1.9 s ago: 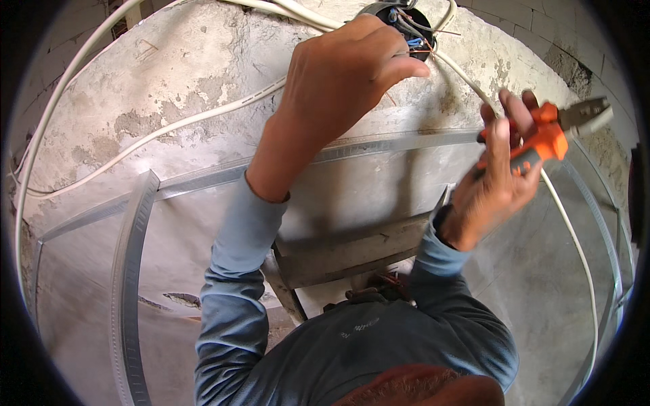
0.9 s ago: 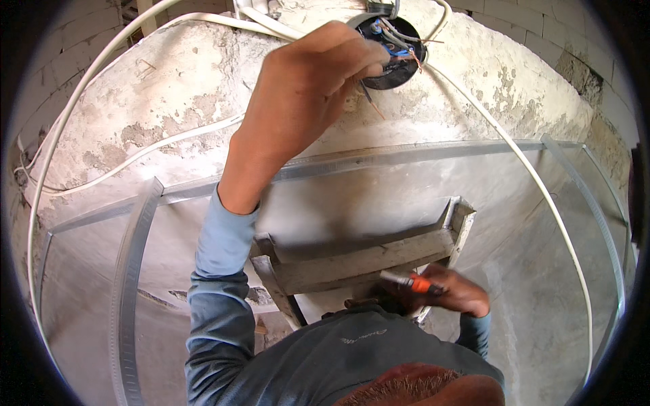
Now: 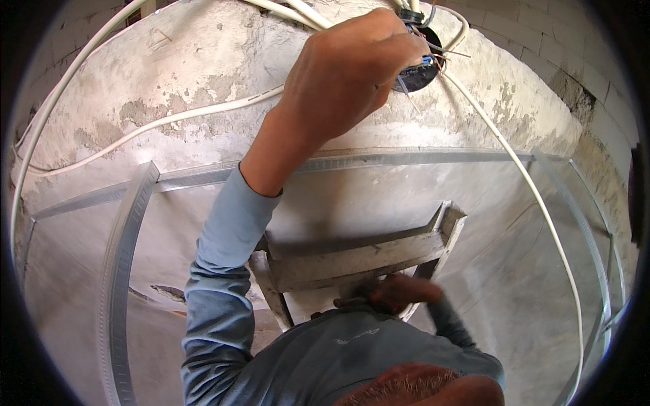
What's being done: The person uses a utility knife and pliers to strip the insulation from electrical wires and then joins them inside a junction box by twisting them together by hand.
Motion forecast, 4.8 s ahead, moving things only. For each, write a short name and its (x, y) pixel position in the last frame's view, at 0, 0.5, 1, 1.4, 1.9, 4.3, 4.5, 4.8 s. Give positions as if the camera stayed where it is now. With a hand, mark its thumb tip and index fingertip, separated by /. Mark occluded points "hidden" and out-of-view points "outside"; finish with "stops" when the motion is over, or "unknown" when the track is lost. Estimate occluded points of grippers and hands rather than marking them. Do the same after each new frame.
bunch of stripped electrical wires: (431, 55) (433, 55) (427, 67) (427, 67) (426, 65) hidden hidden (436, 71)
left hand: (417, 58)/(426, 49) (404, 56)/(420, 48) (399, 62)/(430, 57) (389, 59)/(424, 51) (404, 56)/(422, 51) unknown
right hand: (383, 298)/(381, 294) (471, 59)/(470, 48) (442, 74)/(416, 70) (445, 77)/(420, 69) (418, 76)/(441, 60) (379, 296)/(377, 282) stops

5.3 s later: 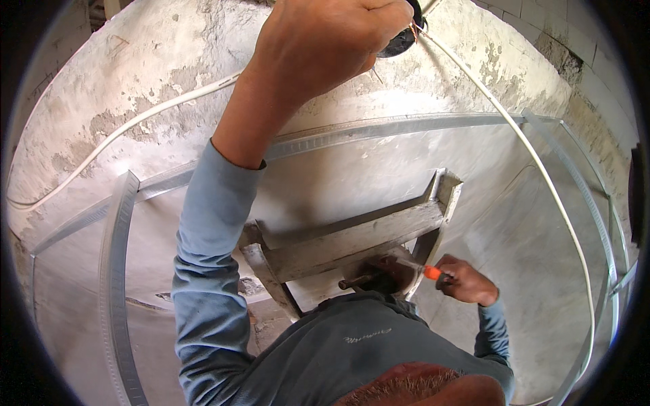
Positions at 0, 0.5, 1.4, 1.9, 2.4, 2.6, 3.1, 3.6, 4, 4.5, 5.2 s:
orange-handled pliers: (432, 272) (486, 130) (472, 96) (479, 100) (459, 128) (456, 118) (484, 106) (483, 94) (476, 97) (449, 121) (484, 94)
left hand: (384, 12)/(388, 17) (388, 16)/(397, 19) (391, 21)/(389, 23) (393, 17)/(396, 18) (392, 15)/(405, 13) (389, 14)/(405, 13) (385, 13)/(406, 11) (393, 14)/(401, 13) stops
right hand: (445, 290)/(430, 274) (483, 161)/(484, 121) (480, 116)/(487, 91) (477, 94)/(489, 82) (459, 135)/(433, 122) (480, 137)/(433, 137) (482, 131)/(488, 102) (481, 121)/(492, 100) (480, 120)/(489, 101) (452, 145)/(419, 129) (490, 110)/(494, 94)

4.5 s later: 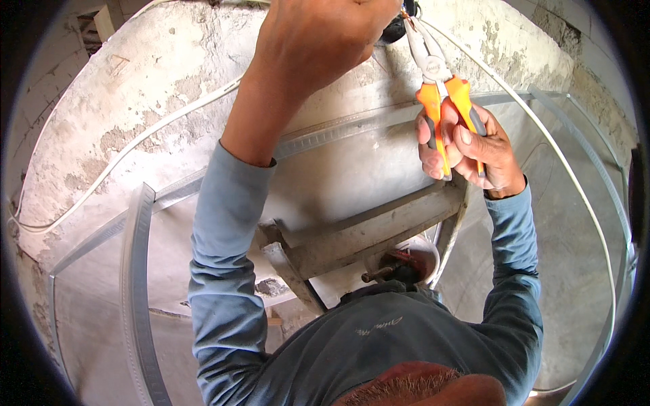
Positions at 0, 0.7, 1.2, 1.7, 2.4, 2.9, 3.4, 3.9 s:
orange-handled pliers: (443, 95) (485, 72) (480, 54) (469, 75) (481, 83) (502, 68) (490, 41) (494, 39)
right hand: (459, 125)/(424, 113) (493, 87)/(495, 69) (489, 69)/(490, 51) (452, 95)/(471, 75) (473, 107)/(481, 75) (510, 81)/(511, 65) (499, 50)/(494, 38) (496, 44)/(497, 38)

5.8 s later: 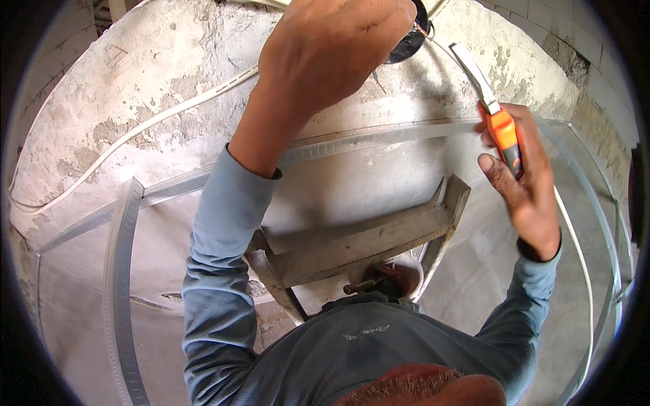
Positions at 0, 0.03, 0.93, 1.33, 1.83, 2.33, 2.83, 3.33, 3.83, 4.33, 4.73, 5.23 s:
orange-handled pliers: (500, 124) (502, 122) (501, 83) (481, 108) (515, 111) (526, 71) (518, 71) (511, 101) (549, 68) (533, 64) (504, 95) (464, 110)
bunch of stripped electrical wires: (420, 29) (421, 29) (431, 24) (423, 20) (430, 24) (428, 22) (437, 25) (425, 24) (428, 20) (440, 22) (431, 19) (423, 25)
left hand: (388, 19)/(397, 9) (389, 20)/(399, 10) (405, 22)/(402, 21) (401, 22)/(399, 21) (405, 22)/(402, 24) (401, 20)/(398, 22) (403, 17)/(402, 19) (400, 18)/(400, 20) (404, 21)/(400, 20) (403, 21)/(403, 21) (402, 18)/(399, 18) (406, 22)/(401, 21)
right hand: (482, 158)/(486, 112) (487, 152)/(492, 113) (502, 98)/(511, 89) (499, 148)/(473, 111) (531, 139)/(516, 100) (538, 83)/(532, 54) (524, 85)/(523, 67) (509, 141)/(501, 100) (555, 82)/(547, 48) (544, 81)/(538, 68) (481, 131)/(494, 95) (494, 139)/(448, 122)

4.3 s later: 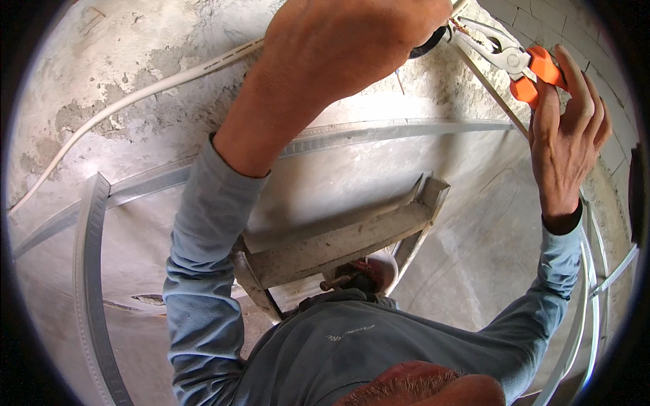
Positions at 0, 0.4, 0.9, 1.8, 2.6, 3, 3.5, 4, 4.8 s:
orange-handled pliers: (533, 77) (507, 104) (474, 116) (507, 87) (486, 104) (469, 109) (457, 109) (516, 104) (506, 72)
bunch of stripped electrical wires: (455, 24) (452, 21) (449, 27) (452, 16) hidden hidden (444, 22) (451, 23) (446, 15)
left hand: (427, 18)/(427, 18) (426, 15)/(423, 14) (430, 20)/(426, 17) (430, 16)/(427, 15) (428, 21)/(425, 20) (422, 17)/(424, 15) (414, 13)/(421, 8) (422, 13)/(428, 9) (424, 13)/(424, 12)
right hand: (540, 94)/(539, 83) (481, 136)/(496, 102) (503, 148)/(454, 125) (513, 103)/(517, 90) (462, 129)/(480, 102) (474, 157)/(449, 115) (474, 156)/(444, 125) (519, 124)/(522, 101) (502, 80)/(515, 77)

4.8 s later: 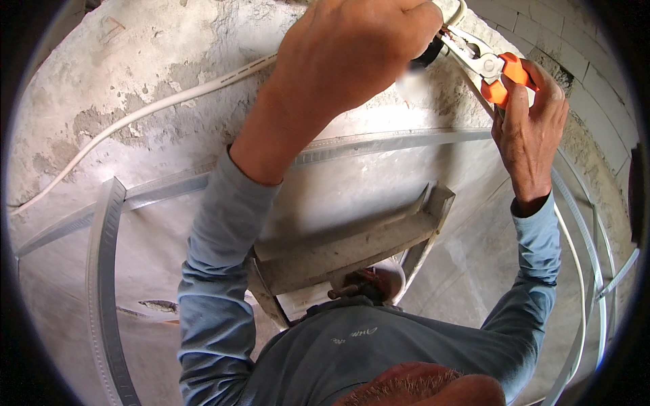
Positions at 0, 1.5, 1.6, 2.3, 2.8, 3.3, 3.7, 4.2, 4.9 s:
orange-handled pliers: (504, 81) (511, 109) (528, 95) (509, 71) (513, 76) (509, 87) (489, 104) (495, 101) (504, 79)
bunch of stripped electrical wires: (444, 29) (444, 31) (443, 30) (440, 31) (435, 31) stops
left hand: (422, 30)/(422, 29) (413, 26)/(423, 21) (410, 26)/(422, 21) (412, 24)/(424, 19) (413, 24)/(422, 19) (417, 18)/(420, 16) (418, 21)/(426, 14) (405, 25)/(414, 13) (413, 22)/(414, 19)
right hand: (500, 89)/(512, 85) (512, 123)/(517, 97) (528, 112)/(531, 85) (512, 81)/(513, 74) (522, 96)/(527, 78) (499, 124)/(514, 79) (477, 145)/(473, 117) (489, 136)/(490, 113) (509, 88)/(512, 80)

